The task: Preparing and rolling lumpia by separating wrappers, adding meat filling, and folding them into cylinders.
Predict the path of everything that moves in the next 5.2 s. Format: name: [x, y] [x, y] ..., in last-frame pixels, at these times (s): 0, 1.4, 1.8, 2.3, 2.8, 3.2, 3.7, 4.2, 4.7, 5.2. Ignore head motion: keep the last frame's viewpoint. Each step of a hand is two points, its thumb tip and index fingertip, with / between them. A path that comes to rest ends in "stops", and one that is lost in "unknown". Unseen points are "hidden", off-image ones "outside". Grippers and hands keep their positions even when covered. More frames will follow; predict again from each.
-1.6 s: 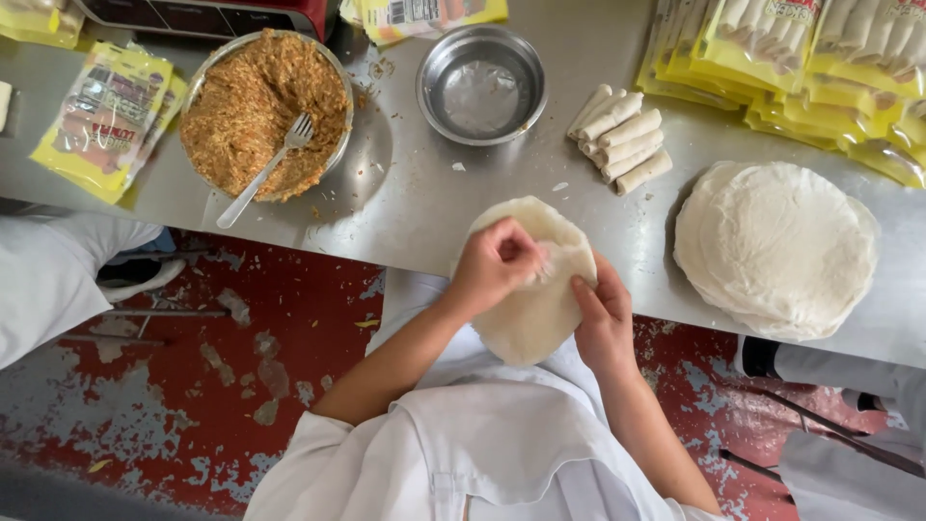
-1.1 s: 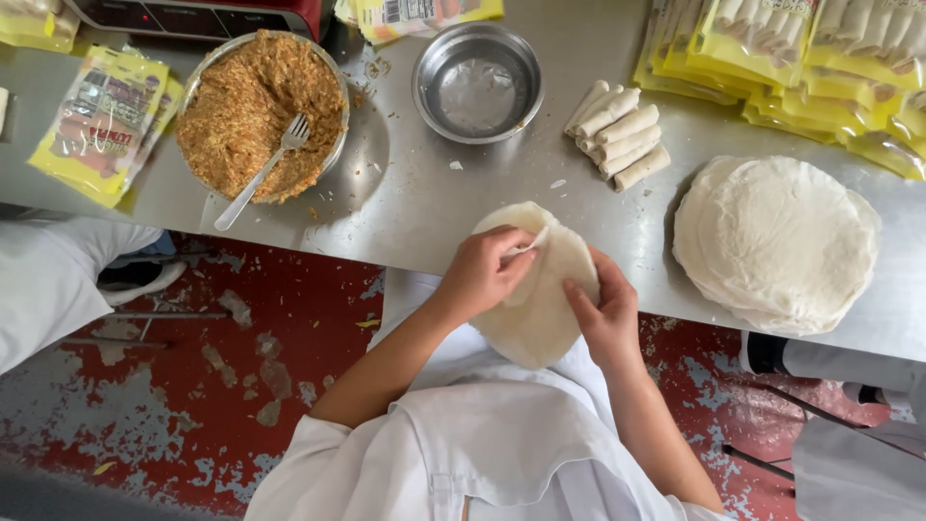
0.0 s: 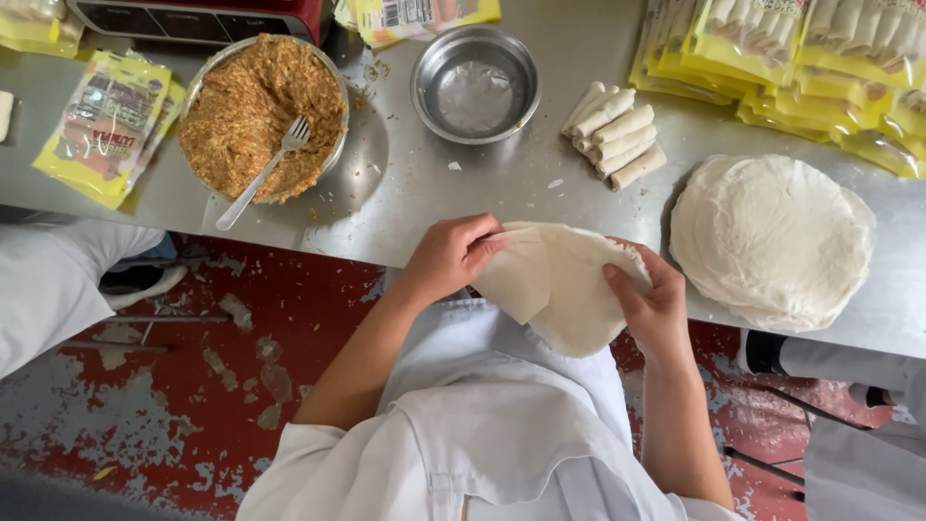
thin lumpia wrapper: [512, 275] hidden hidden hidden hidden hidden [496, 284] [497, 264] [502, 264] [507, 250]
small bunch of round lumpia wrappers: [574, 287] [508, 292] [524, 284] [534, 276] [535, 275] [536, 274] [543, 276] [562, 266] [563, 267] [570, 263]
left hand: [506, 238]/[497, 245] [527, 276]/[509, 257] [524, 256]/[507, 237] [528, 244]/[512, 238] [536, 249]/[517, 241] [534, 246]/[512, 239] [507, 239]/[494, 245] [484, 228]/[469, 235] [521, 251]/[498, 225] [514, 247]/[499, 248]
right hand: [608, 267]/[604, 249] [550, 281]/[528, 247] [551, 272]/[541, 238] [561, 253]/[547, 244] [562, 256]/[550, 248] [566, 258]/[552, 250] [572, 255]/[560, 244] [609, 248]/[593, 242] [598, 255]/[586, 247] [609, 251]/[597, 246]

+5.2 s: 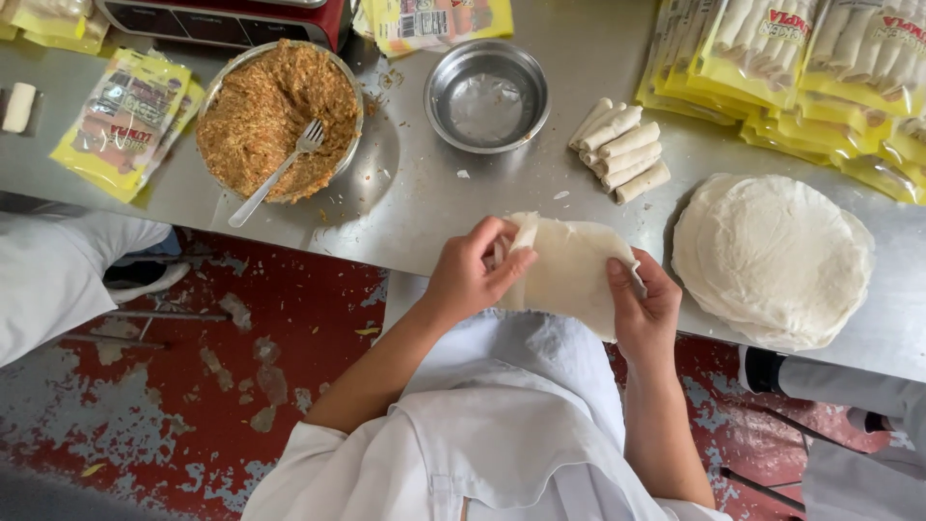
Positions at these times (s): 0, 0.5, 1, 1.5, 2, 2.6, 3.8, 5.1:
metal fork: [281, 171] [281, 171] [281, 171] [281, 171] [281, 171] [281, 171] [281, 171] [270, 147]
thin lumpia wrapper: [514, 258] [458, 240] [535, 267] [522, 261] [528, 251] [534, 242] [523, 227] [523, 227]
small bunch of round lumpia wrappers: [576, 272] [768, 269] stops
left hand: [522, 254]/[507, 255] [468, 215]/[447, 237] [492, 245]/[479, 198] [498, 240]/[484, 230] [488, 198]/[487, 184] [504, 263]/[509, 230] [316, 198]/[300, 185] [243, 178]/[249, 163]

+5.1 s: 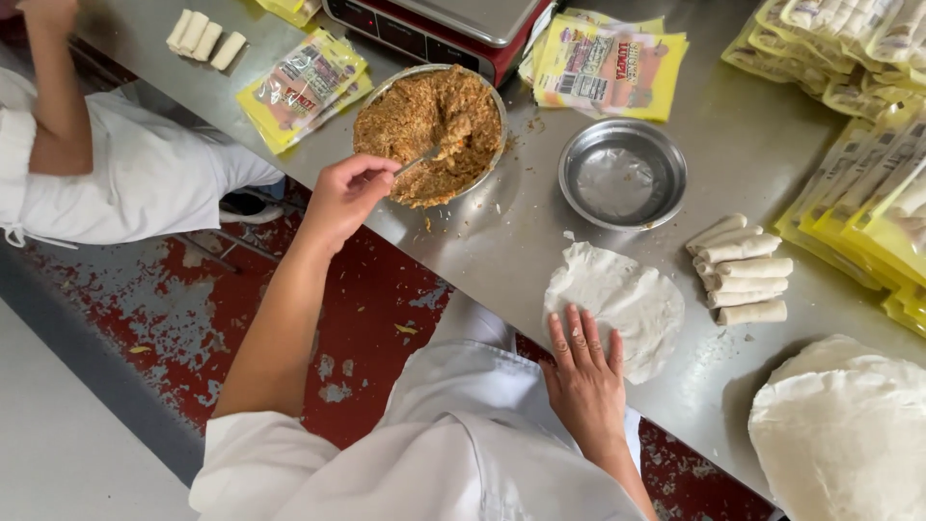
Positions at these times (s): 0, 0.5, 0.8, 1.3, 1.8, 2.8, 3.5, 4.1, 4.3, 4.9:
metal fork: [420, 159] [560, 311] [508, 257] [429, 175] stops
thin lumpia wrapper: [615, 308] [615, 308] [615, 308] [618, 308] [618, 302] [624, 299] [629, 293] [636, 291] [648, 299] [639, 299]
left hand: [394, 183]/[403, 171] [535, 306]/[541, 310] [453, 212]/[466, 210] [570, 335]/[584, 325] [595, 333]/[590, 325] [607, 323]/[617, 311] [593, 301]/[616, 291] [600, 301]/[613, 301] [619, 315]/[640, 308] [623, 324]/[637, 321]
right hand: [543, 360]/[554, 316] [621, 372]/[629, 358] [630, 367]/[630, 359] [659, 336]/[657, 332] [668, 319]/[669, 314] [619, 328]/[622, 320] [622, 322]/[622, 311] [625, 322]/[625, 309] [638, 336]/[647, 323] [642, 339]/[644, 315]

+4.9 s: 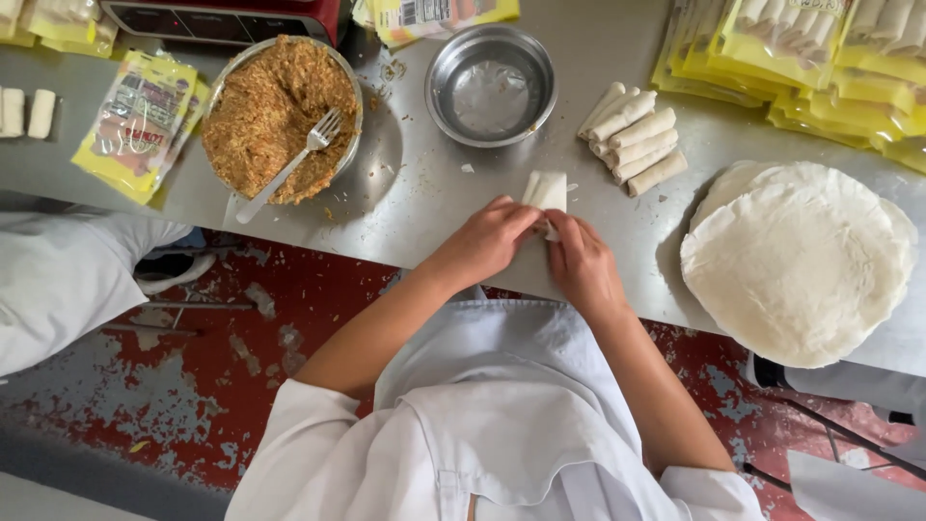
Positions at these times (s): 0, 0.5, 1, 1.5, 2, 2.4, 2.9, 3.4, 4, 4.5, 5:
thin lumpia wrapper: [546, 203] [554, 229] [551, 234] [553, 224] [552, 222] [547, 218] [548, 213] [551, 198] [564, 217] [650, 170] [652, 166]
left hand: [529, 233]/[540, 225] [559, 189]/[566, 154] [548, 268]/[552, 247] [547, 239]/[548, 229] [547, 227]/[544, 228] [547, 230]/[543, 221] [539, 209]/[548, 206] [530, 209]/[553, 191] [539, 221]/[562, 204] [529, 217]/[536, 209] [538, 213]/[545, 207]
right hand: [553, 239]/[544, 216] [561, 271]/[551, 246] [574, 268]/[569, 234] [562, 252]/[560, 234] [566, 226]/[565, 222] [559, 225]/[559, 217] [562, 220]/[561, 211] [564, 214]/[560, 190] [583, 219]/[579, 200] [669, 138]/[712, 106] [846, 291]/[879, 306]

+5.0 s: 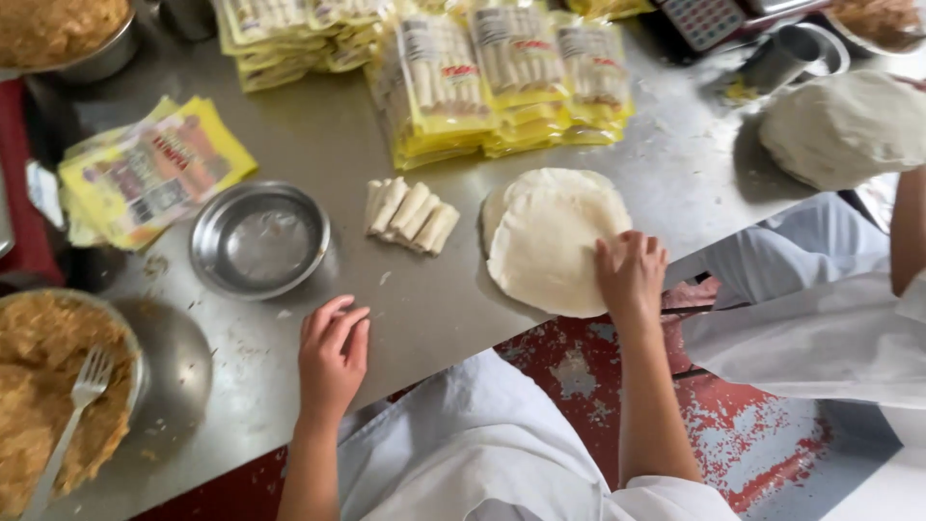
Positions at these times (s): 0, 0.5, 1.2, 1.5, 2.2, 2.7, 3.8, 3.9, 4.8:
small bunch of round lumpia wrappers: [560, 242] [565, 243] [405, 351] [415, 350] [408, 375] [412, 376] [350, 365] [363, 358] [376, 356]
left hand: [364, 321]/[367, 312] [363, 327]/[366, 313] [405, 391]/[394, 379] [404, 392]/[393, 375] [377, 376]/[367, 361] [367, 380]/[365, 375] [296, 389]/[289, 367] [297, 373]/[275, 350] [399, 380]/[383, 353]
right hand: [599, 244]/[621, 241] [619, 238]/[618, 242] [423, 392]/[417, 386] [418, 406]/[419, 378] [434, 348]/[430, 336] [437, 332]/[423, 324] [485, 297]/[468, 281] [456, 319]/[422, 329] [420, 359]/[421, 353]

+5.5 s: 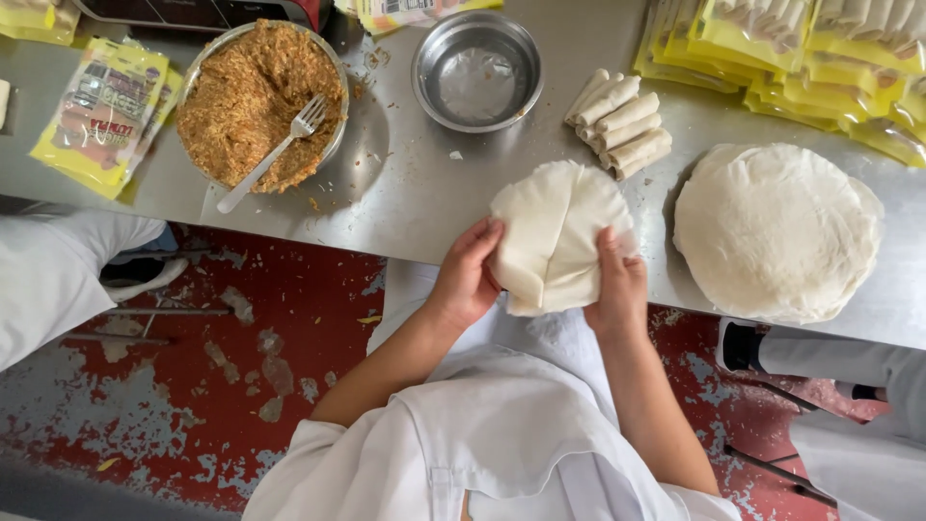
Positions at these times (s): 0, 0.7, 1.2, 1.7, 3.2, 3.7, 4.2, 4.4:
small bunch of round lumpia wrappers: [560, 239] [777, 233] stops
thin lumpia wrapper: hidden [492, 233] [504, 241] [502, 242] [352, 214] [796, 237] stops
thin lumpia wrapper: hidden hidden hidden hidden [597, 235] [603, 249] [536, 304] [543, 231]
left hand: [501, 223]/[509, 221] [508, 243]/[512, 234] [534, 258]/[538, 247] [536, 256]/[533, 224] [337, 194]/[342, 197] [706, 239]/[720, 164] [528, 251]/[555, 241] [474, 198]/[500, 190]
right hand: [608, 228]/[597, 232] [601, 252]/[604, 233] [558, 262]/[568, 255] [561, 263]/[564, 259] [639, 231]/[635, 250] [654, 269]/[673, 243] [588, 278]/[585, 268] [585, 220]/[579, 217]

